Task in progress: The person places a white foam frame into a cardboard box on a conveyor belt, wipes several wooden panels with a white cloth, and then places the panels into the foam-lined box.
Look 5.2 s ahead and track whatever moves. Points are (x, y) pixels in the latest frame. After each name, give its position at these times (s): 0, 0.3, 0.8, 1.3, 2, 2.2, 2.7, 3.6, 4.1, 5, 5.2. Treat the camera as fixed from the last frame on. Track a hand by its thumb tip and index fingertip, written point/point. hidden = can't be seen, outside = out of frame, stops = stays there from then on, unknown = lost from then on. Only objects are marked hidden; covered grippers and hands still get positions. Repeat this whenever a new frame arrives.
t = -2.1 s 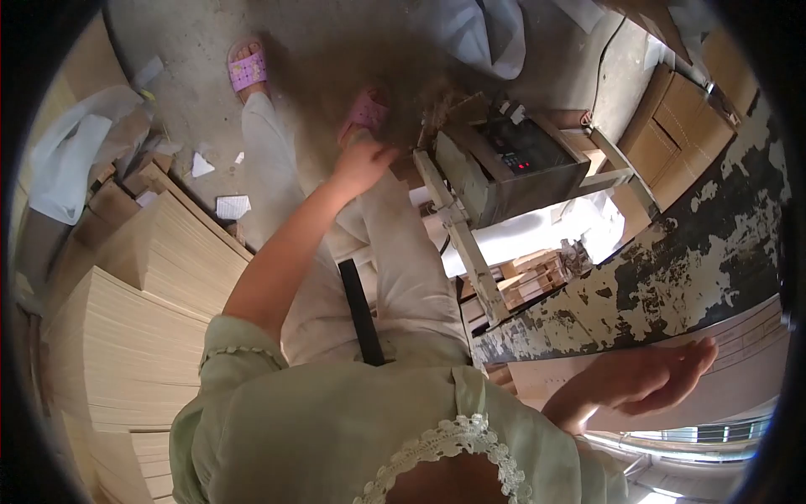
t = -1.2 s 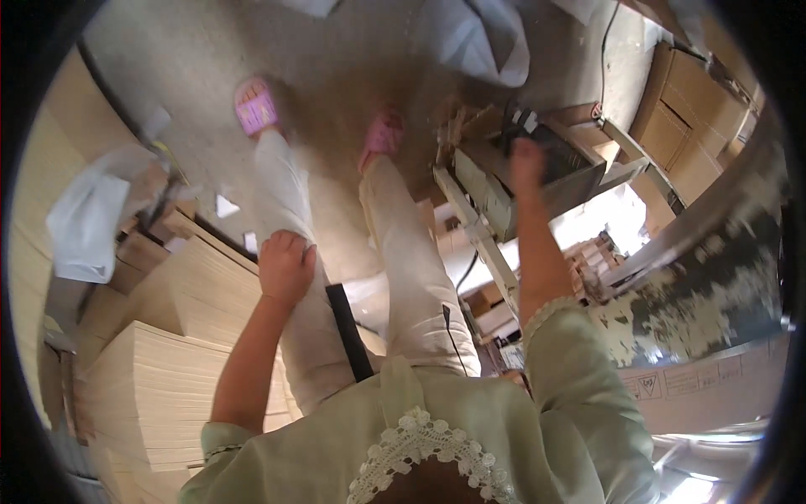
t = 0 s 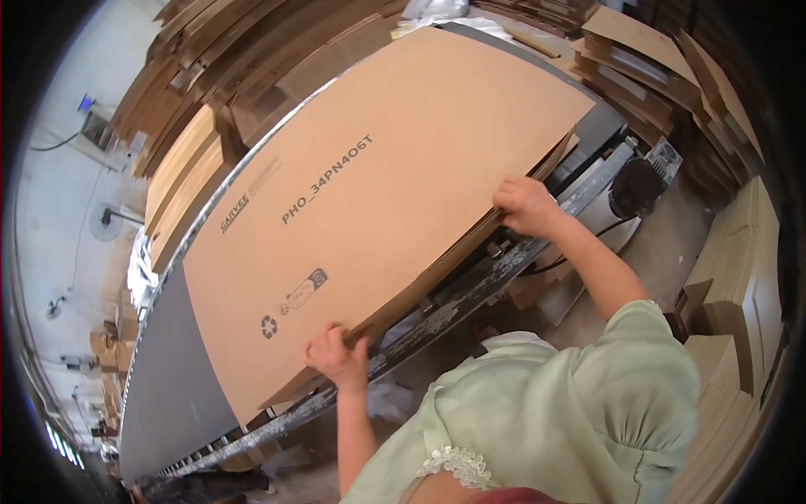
large printed cardboard box: (371, 214) (425, 181) (445, 165) (488, 141) (433, 124) (436, 164) (403, 197) stops
long white foam strip: hidden hidden hidden hidden (401, 136) (401, 136) (382, 161) (482, 249) (493, 214) stops
long white foam strip: hidden hidden hidden hidden (382, 104) (382, 104) (382, 104) (382, 104) (336, 143) (333, 111) (333, 111)
left hand: (363, 336)/(345, 332) (412, 296)/(400, 284) (392, 301)/(382, 290) (448, 271)/(414, 247) (273, 68)/(255, 60) (330, 123)/(322, 110) (385, 180)/(364, 154) (465, 259)/(463, 260) (336, 170)/(321, 161) (421, 214)/(402, 190) (446, 254)/(437, 230)
right hand: (508, 216)/(505, 207) (567, 190)/(566, 176) (641, 136)/(627, 146) (620, 57)/(607, 54) (552, 163)/(556, 160) (552, 168)/(555, 164) (558, 178)/(561, 172) (551, 152)/(562, 150) (556, 145)/(556, 136) (532, 139)/(537, 132) (516, 135)/(526, 136)

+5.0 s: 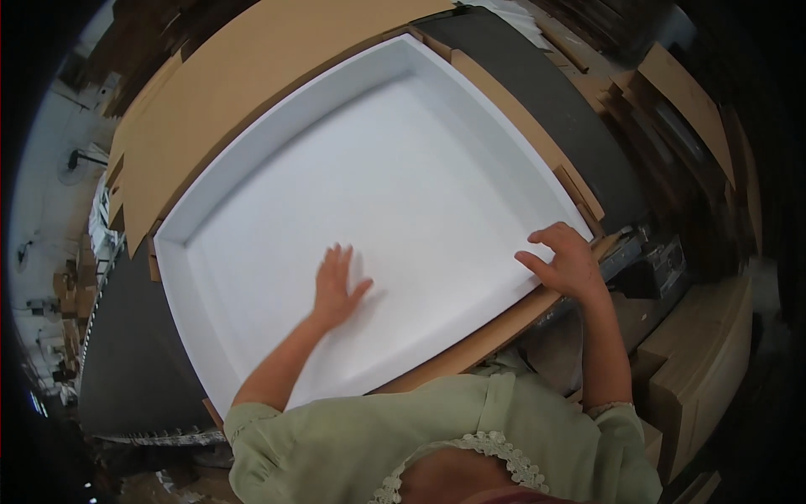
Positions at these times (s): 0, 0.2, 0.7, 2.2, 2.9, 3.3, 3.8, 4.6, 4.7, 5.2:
red and black utility knife: hidden hidden hidden (544, 252) (502, 228) (519, 256) (602, 380) (714, 379) stops
left hand: (366, 282)/(348, 250) (385, 334)/(380, 306) (403, 286)/(403, 266) (419, 336)/(408, 324) (425, 334)/(392, 328) (402, 334)/(362, 323) (398, 321)/(362, 304) (358, 358)/(315, 355) (355, 358)/(313, 360) (513, 283)/(491, 284)
right hand: (525, 257)/(537, 241) (505, 248)/(520, 244) (595, 358)/(594, 358) (534, 325)/(531, 328) (500, 241)/(499, 238) (506, 261)/(505, 260) (596, 384)/(595, 384) (698, 356)/(697, 352) (678, 343)/(675, 341) (652, 304)/(650, 304)

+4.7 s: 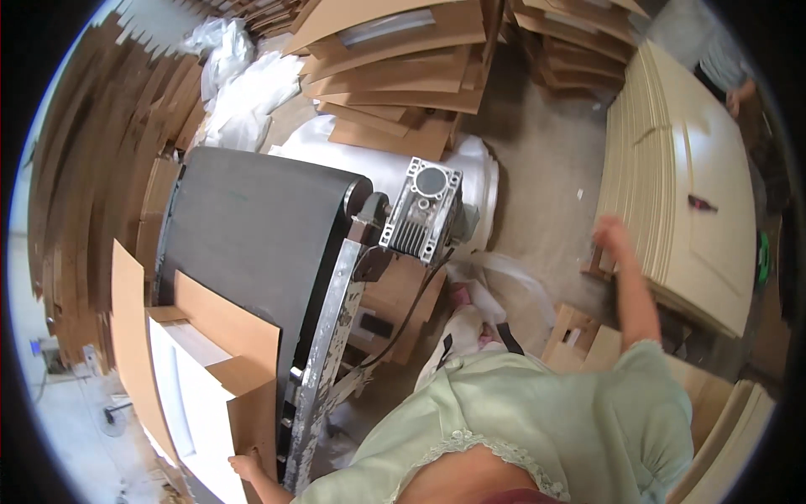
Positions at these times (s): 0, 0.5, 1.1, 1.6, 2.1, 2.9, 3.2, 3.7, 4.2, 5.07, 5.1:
stack of cardboard boxes: (397, 63) (397, 63) (397, 63) (397, 63) (397, 63) (397, 63) (397, 63) (397, 63) (393, 32) (416, 27) (415, 31)
left hand: (254, 450)/(234, 460) (275, 374)/(265, 384) (361, 280)/(350, 314) (359, 176)/(349, 189) (446, 25)/(440, 25) outside (433, 38)/(428, 39) (542, 265)/(546, 265) (443, 115)/(439, 123) (603, 264)/(604, 271) (597, 252)/(598, 259)
right hand: (602, 222)/(598, 222) (524, 216)/(524, 218) (517, 65)/(517, 71) (589, 111)/(590, 113) (625, 131)/(626, 133) (640, 148)/(640, 151) (632, 133)/(635, 136) outside/(470, 7) outside outside outside

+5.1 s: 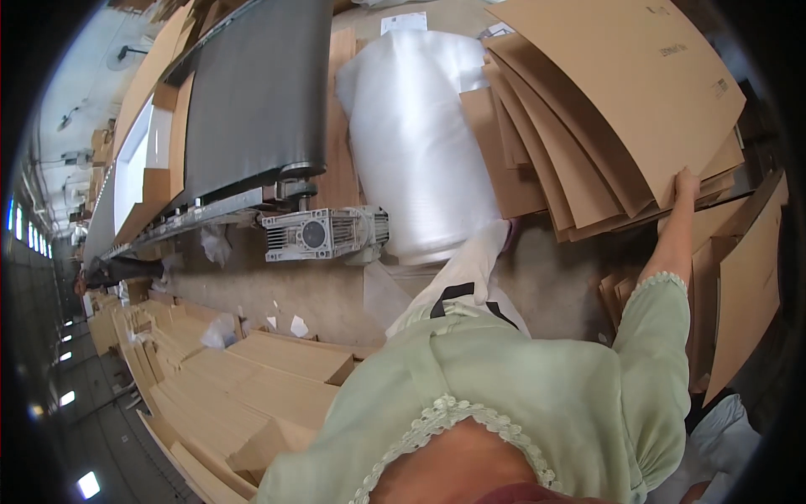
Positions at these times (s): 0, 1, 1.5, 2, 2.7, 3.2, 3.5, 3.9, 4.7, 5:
stack of cardboard boxes: (611, 107) (617, 88) (631, 86) (660, 99) (626, 91) stops
left hand: (363, 383)/(365, 384) (476, 206)/(474, 206) (523, 184)/(520, 185) (457, 305)/(453, 307) (480, 292)/(475, 292) (391, 354)/(388, 350) (369, 371)/(370, 369) (382, 386)/(387, 385) (258, 344)/(262, 343) (239, 340)/(244, 339)
right hand: (685, 165)/(689, 179) (667, 202)/(654, 219) (662, 191)/(652, 205) (716, 178)/(709, 183) (643, 265)/(641, 271) (552, 287)/(554, 283) (478, 248)/(478, 238) (388, 169)/(388, 163) (181, 249)/(176, 243) (150, 234)/(147, 226)

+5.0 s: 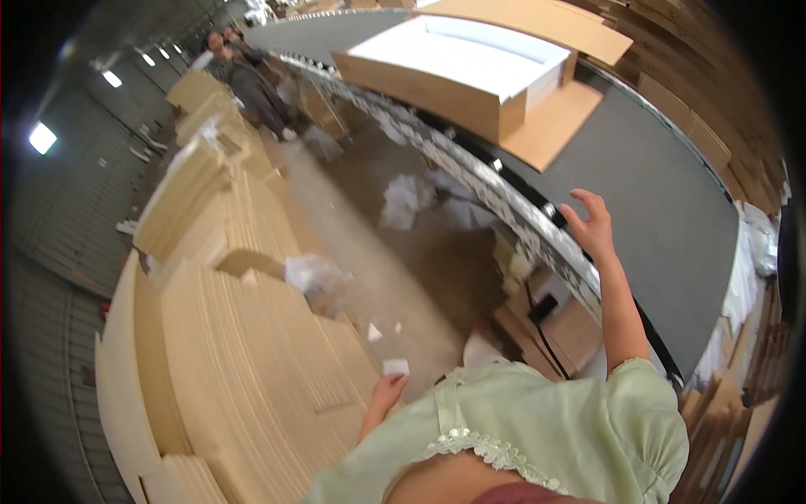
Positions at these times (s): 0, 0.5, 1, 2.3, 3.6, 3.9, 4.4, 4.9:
large printed cardboard box: (466, 76) (458, 57) (469, 75) (567, 120) stops
left hand: (406, 379)/(403, 377) (357, 246)/(359, 250) (355, 87)/(358, 101) (431, 285)/(431, 291) (539, 449)/(539, 449) (526, 485)/(525, 487) outside outside
right hand: (565, 207)/(573, 194) (469, 103)/(478, 75) (517, 126)/(517, 119) (561, 170)/(559, 155) (382, 383)/(372, 383) (386, 395)/(375, 391) outside outside

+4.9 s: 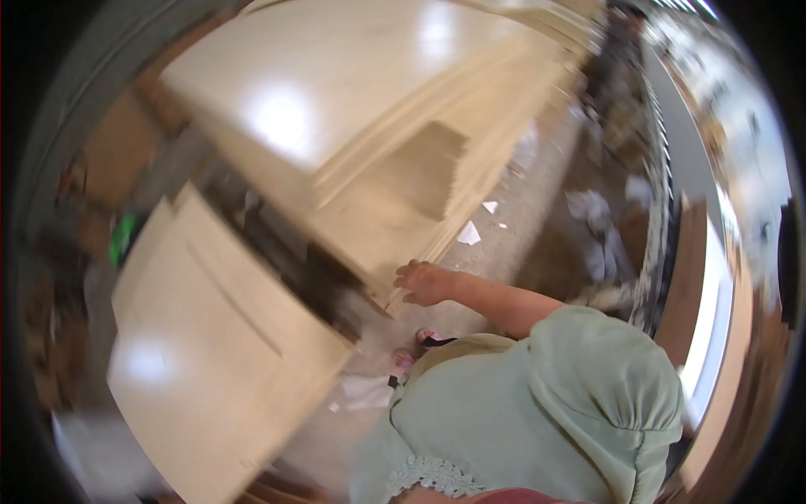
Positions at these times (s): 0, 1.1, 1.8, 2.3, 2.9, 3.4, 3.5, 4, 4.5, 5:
large printed cardboard box: (705, 321) (705, 321) (705, 321) (690, 315) (689, 320) (711, 259) (711, 259) (711, 259) (711, 259) hidden
left hand: (371, 426)/(372, 430) (383, 354)/(379, 353) (466, 282)/(457, 283) (532, 234)/(523, 234) (573, 199)/(565, 199) (583, 179)/(577, 181) (591, 169)/(587, 171) (574, 150)/(567, 152) (585, 150)/(579, 150) (590, 155)/(584, 151)
right hand: (407, 300)/(400, 287) (480, 310)/(481, 303) (584, 253)/(584, 247) (693, 287)/(698, 291) (698, 294)/(699, 307) (691, 184)/(696, 178) (671, 162)/(676, 157) (641, 152)/(644, 147) (616, 152)/(620, 164) (602, 189)/(602, 197)

